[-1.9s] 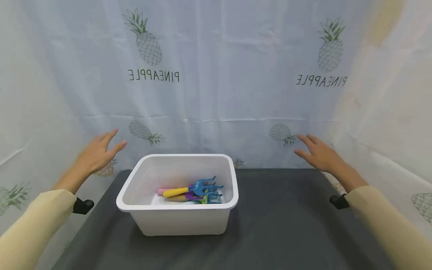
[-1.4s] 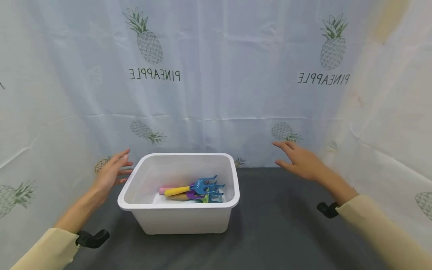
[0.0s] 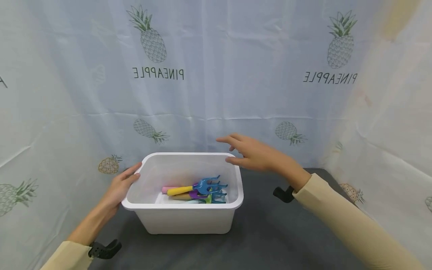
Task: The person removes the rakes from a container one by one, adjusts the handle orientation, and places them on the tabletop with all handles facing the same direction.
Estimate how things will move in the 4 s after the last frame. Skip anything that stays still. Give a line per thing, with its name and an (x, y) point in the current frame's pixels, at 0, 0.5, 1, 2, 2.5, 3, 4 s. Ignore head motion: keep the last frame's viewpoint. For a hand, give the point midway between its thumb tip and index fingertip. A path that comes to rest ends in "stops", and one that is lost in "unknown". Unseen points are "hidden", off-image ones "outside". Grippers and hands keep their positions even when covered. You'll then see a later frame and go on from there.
right hand: (219, 152) (191, 154) (177, 163) (177, 181) (178, 184) (179, 188) (181, 189)

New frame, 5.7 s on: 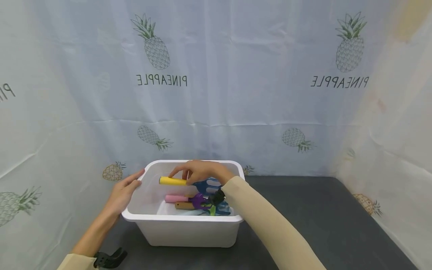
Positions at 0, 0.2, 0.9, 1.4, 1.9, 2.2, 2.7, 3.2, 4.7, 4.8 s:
blue rake with yellow handle: (194, 184) (194, 184) (195, 183) (191, 181) (188, 179) (188, 178) (196, 172) (207, 166) (269, 171) (273, 172)
right hand: (176, 184) (175, 183) (175, 182) (172, 180) (168, 178) (169, 176) (177, 169) (188, 164) (253, 167) (256, 168)

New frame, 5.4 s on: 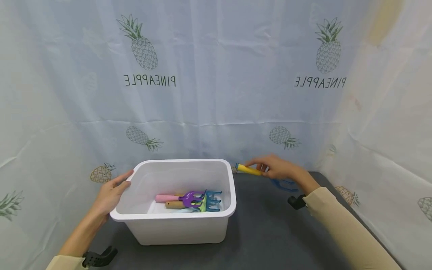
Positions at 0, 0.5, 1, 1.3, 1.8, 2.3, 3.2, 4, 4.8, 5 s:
blue rake with yellow handle: (267, 175) (267, 182) (267, 190) stops
right hand: (254, 171) (256, 179) (256, 188) (257, 191) (258, 193) (257, 192) (255, 177) (229, 151) (178, 167) (170, 172)

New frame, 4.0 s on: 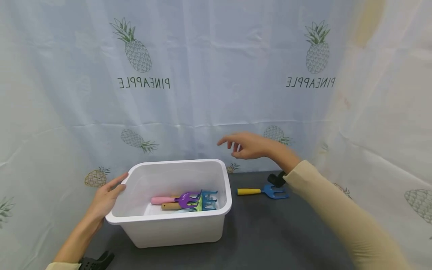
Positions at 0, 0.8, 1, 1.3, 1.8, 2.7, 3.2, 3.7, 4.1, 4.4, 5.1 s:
right hand: (224, 151) (174, 168) (166, 173) (164, 179) (165, 188) (164, 199) (164, 202) (165, 202) (165, 202) (165, 201) (162, 196)

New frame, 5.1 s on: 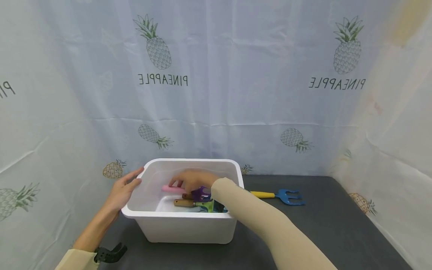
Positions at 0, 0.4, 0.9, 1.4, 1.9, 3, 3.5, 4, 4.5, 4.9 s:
purple rake with pink handle: (190, 193) (190, 188) (189, 181) (188, 180) (192, 175) (222, 160) (244, 162) (265, 167) (282, 176) (289, 184)
right hand: (176, 193) (176, 189) (173, 181) (170, 179) (175, 173) (204, 157) (227, 160) (250, 165) (270, 173) (278, 183)

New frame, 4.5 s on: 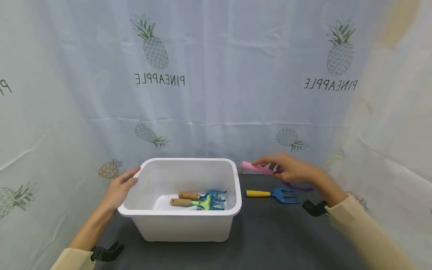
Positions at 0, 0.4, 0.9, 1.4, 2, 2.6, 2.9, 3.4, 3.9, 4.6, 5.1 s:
purple rake with pink handle: (277, 175) (284, 183) (286, 198) (283, 210) (281, 215) stops
right hand: (266, 172) (273, 181) (275, 196) (275, 207) (273, 214) (273, 214) (273, 214) (274, 213) (269, 196) (242, 164) (203, 165)

